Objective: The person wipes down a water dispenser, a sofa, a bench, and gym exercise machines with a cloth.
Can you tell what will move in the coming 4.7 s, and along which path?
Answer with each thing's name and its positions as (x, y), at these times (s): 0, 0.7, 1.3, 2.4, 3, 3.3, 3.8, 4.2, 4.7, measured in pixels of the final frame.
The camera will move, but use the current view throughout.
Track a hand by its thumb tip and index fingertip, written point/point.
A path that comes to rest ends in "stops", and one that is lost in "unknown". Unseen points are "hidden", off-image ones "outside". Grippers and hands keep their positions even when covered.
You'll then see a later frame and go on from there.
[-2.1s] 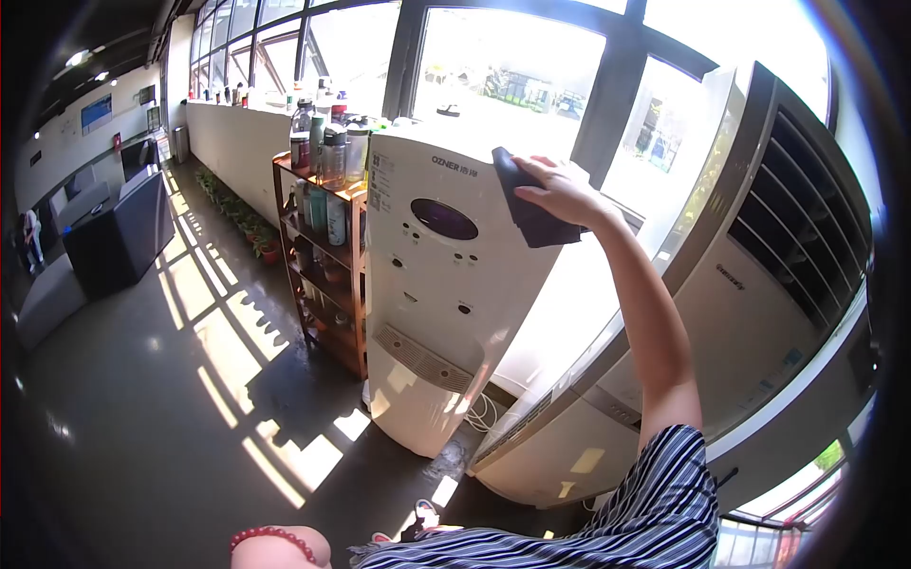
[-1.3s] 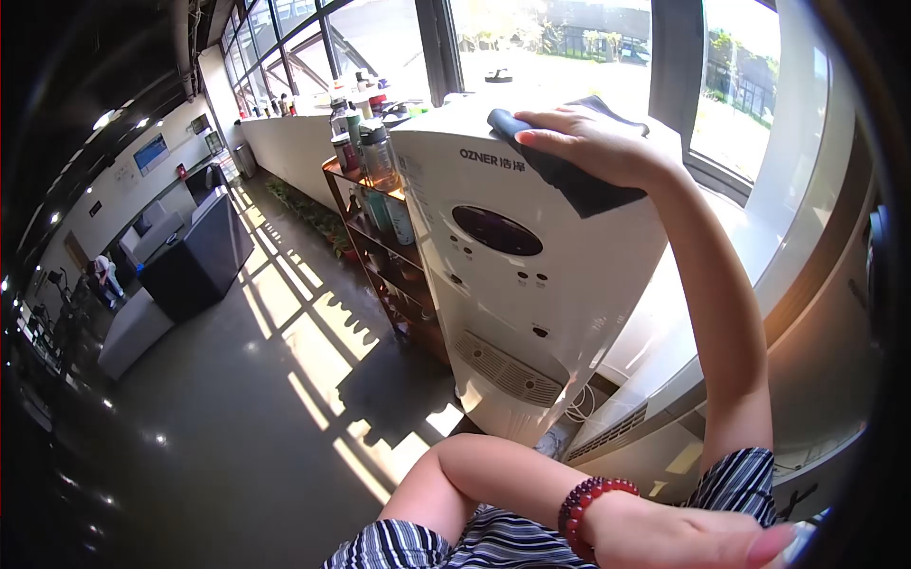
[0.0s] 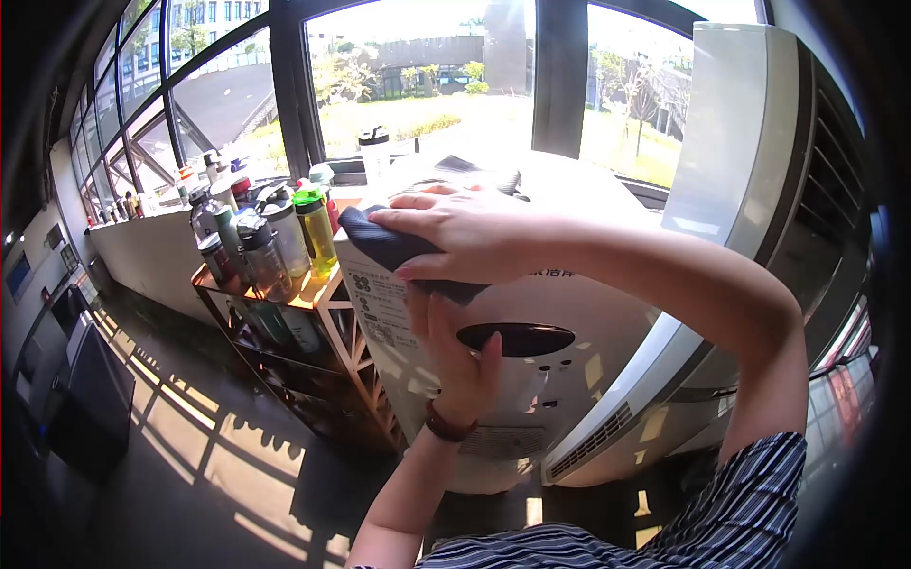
dark gray cleaning cloth: (399, 242) (592, 343) (423, 399) outside outside outside (121, 499) (100, 444) (82, 413)
left hand: (496, 337)/(425, 290) (480, 374)/(454, 340) (468, 516)/(453, 505) outside outside (139, 568)/(141, 564) (122, 499)/(123, 500) (93, 443)/(90, 445) (77, 411)/(80, 412)
right hand: (400, 276)/(378, 214) (571, 380)/(560, 364) (437, 422)/(417, 408) outside outside (141, 555)/(147, 557) (119, 486)/(121, 498) (108, 434)/(106, 442) (83, 407)/(84, 416)

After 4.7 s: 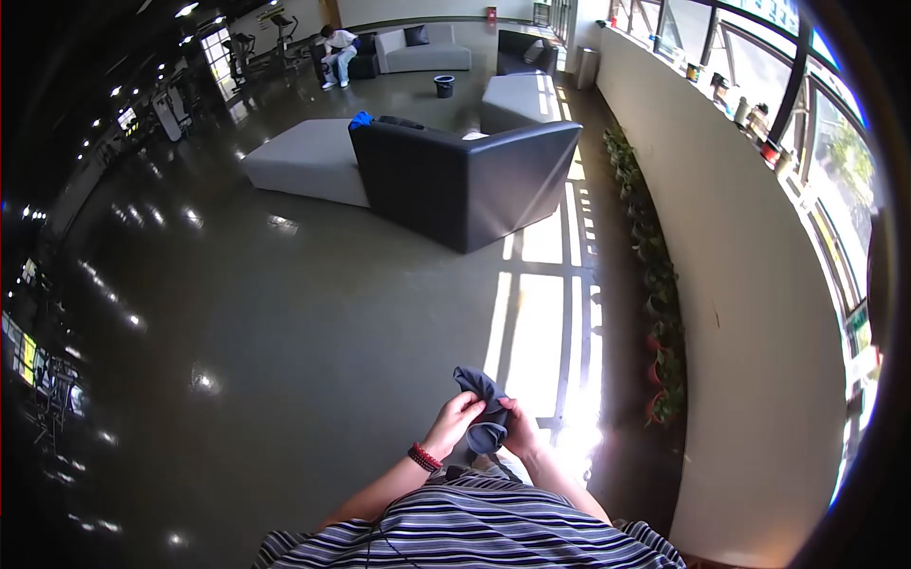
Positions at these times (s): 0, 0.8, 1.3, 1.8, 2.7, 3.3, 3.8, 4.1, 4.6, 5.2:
dark gray cleaning cloth: (487, 410) (518, 244) (497, 186) (512, 141) (480, 132) (472, 136) (492, 130) (515, 126) (547, 122) (564, 133)
left hand: (482, 400)/(486, 406) (515, 228)/(521, 233) (496, 171)/(499, 174) (511, 133)/(512, 135) (462, 138)/(461, 138) (477, 152)/(466, 140) (483, 134)/(476, 129) stops
right hand: (503, 400)/(483, 401) (524, 233)/(515, 240) (509, 180)/(498, 182) (513, 132)/(505, 135) (481, 114)/(483, 110) (469, 146)/(467, 137) (484, 139)/(482, 133) (510, 132)/(508, 128) (549, 123)/(547, 120) (568, 124)/(573, 125)

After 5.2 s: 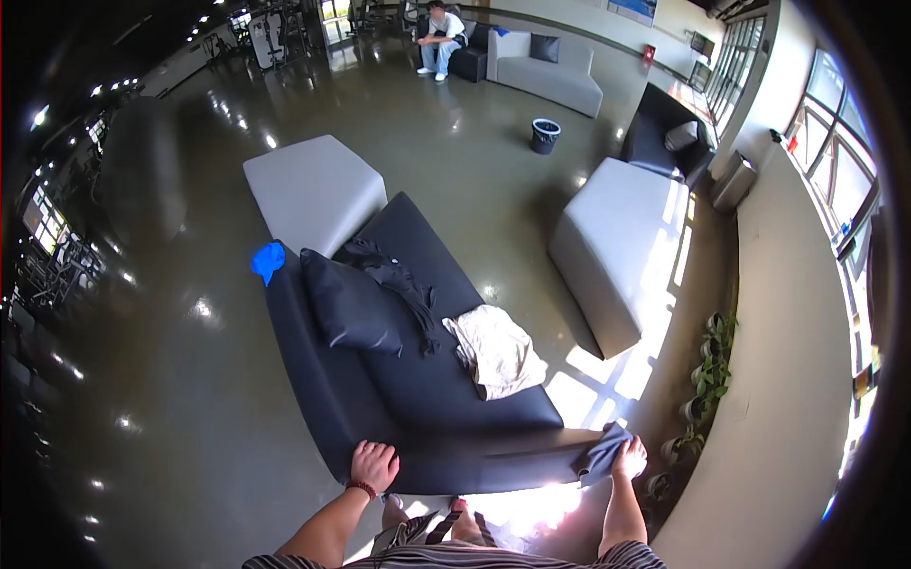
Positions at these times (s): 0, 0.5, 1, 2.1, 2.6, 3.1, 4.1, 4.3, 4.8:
dark gray cleaning cloth: (605, 452) (602, 453) (597, 451) (314, 390) (287, 319) (304, 376) (550, 458) (486, 461) (323, 420)
left hand: (398, 458)/(391, 454) (396, 459)/(390, 454) (397, 458)/(390, 454) (302, 441)/(286, 427) (254, 443)/(246, 438) (289, 445)/(275, 429) (375, 487)/(366, 468) (342, 493)/(339, 484) (274, 527)/(281, 533)
right hand: (627, 441)/(636, 437) (626, 445)/(638, 439) (602, 456)/(618, 445) (302, 421)/(308, 389) (277, 328)/(282, 297) (299, 402)/(293, 374) (556, 450)/(568, 438) (472, 466)/(492, 445) (323, 442)/(320, 420)

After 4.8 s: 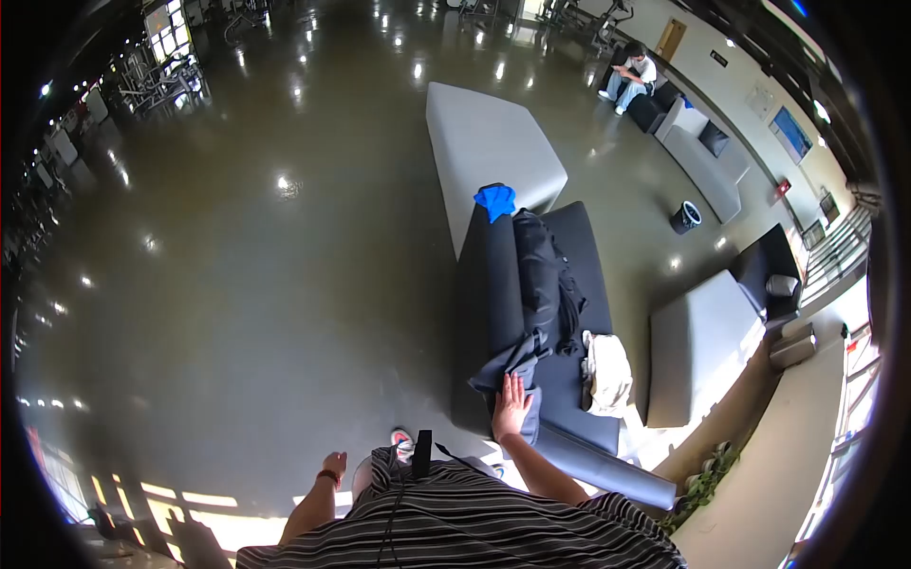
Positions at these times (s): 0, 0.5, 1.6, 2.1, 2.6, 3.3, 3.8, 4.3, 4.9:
dark gray cleaning cloth: (510, 374) (512, 347) (397, 149) (459, 124) (488, 110) (497, 166) (499, 132) (475, 136) (543, 163)
left hand: (346, 449)/(343, 457) (341, 415)/(340, 417) (381, 138)/(393, 146) (439, 114)/(440, 116) (468, 108)/(468, 109) (443, 141)/(444, 146) (433, 137)/(437, 142) (446, 142)/(441, 150) (459, 135)/(449, 130)
right hand: (496, 394)/(507, 374) (484, 352)/(497, 327) (414, 147)/(412, 139) (485, 128)/(489, 126) (512, 105)/(516, 106) (473, 170)/(488, 164) (491, 136)/(497, 132) (473, 145)/(471, 142) (538, 169)/(547, 163)

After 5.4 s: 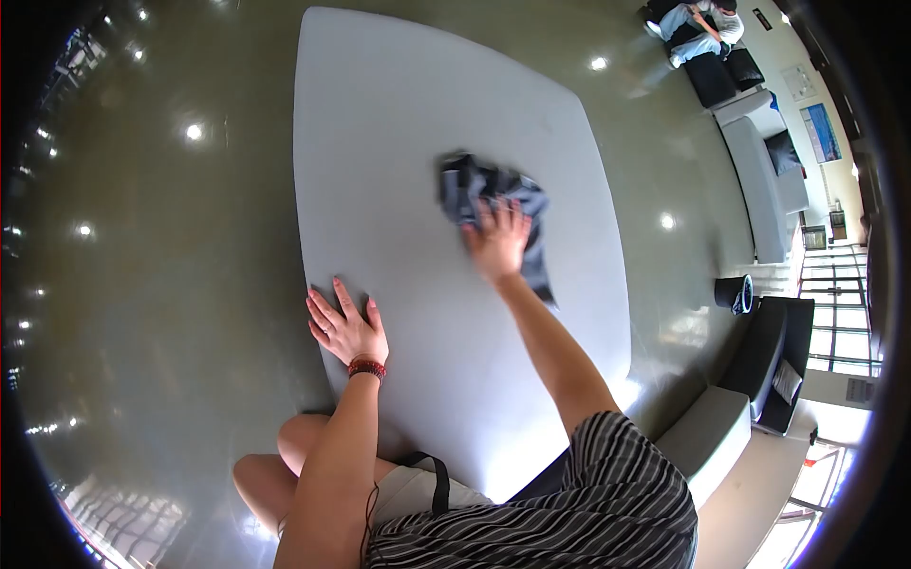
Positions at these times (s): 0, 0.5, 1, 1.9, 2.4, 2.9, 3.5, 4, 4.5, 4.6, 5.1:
dark gray cleaning cloth: (497, 203) (551, 153) (607, 282) (387, 86) (412, 149) (332, 105) (399, 319) (579, 370) (404, 317) (386, 300) (380, 299)
left hand: (366, 299)/(333, 278) (367, 300)/(332, 279) (368, 305)/(335, 281) (346, 247)/(317, 221) (341, 247)/(310, 222) (343, 246)/(311, 222) (357, 348)/(315, 312) (373, 382)/(343, 338) (374, 345)/(326, 308) (377, 328)/(333, 288) (387, 300)/(333, 256)
right hand: (466, 227)/(482, 200) (534, 158)/(553, 145) (602, 272)/(620, 268) (358, 108)/(366, 86) (412, 173)/(405, 145) (306, 131)/(306, 112) (396, 361)/(377, 338) (561, 379)/(582, 364) (369, 351)/(364, 321) (356, 334)/(348, 305) (522, 226)/(549, 209)

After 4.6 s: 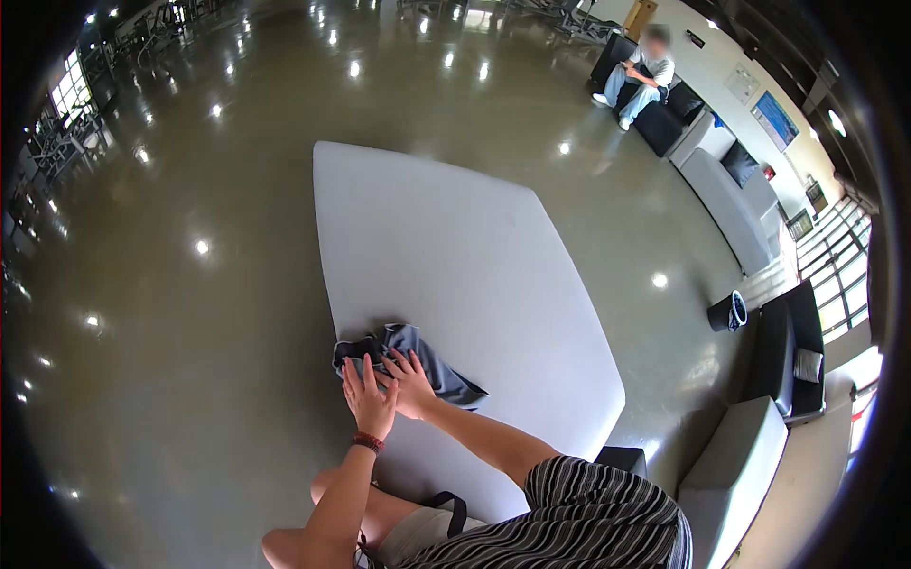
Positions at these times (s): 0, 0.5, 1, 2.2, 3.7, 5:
dark gray cleaning cloth: (403, 363) (398, 366) (394, 359) (385, 329) (462, 365) (513, 350)
left hand: (398, 382)/(363, 355) (404, 366)/(360, 337) (380, 338)/(343, 319) (377, 306)/(350, 298) (418, 351)/(381, 325) (418, 352)/(382, 324)
right hand: (382, 393)/(374, 371) (501, 301)/(519, 284) (503, 305)/(516, 288) (502, 304)/(516, 286) (458, 358)/(457, 329) (503, 353)/(533, 334)

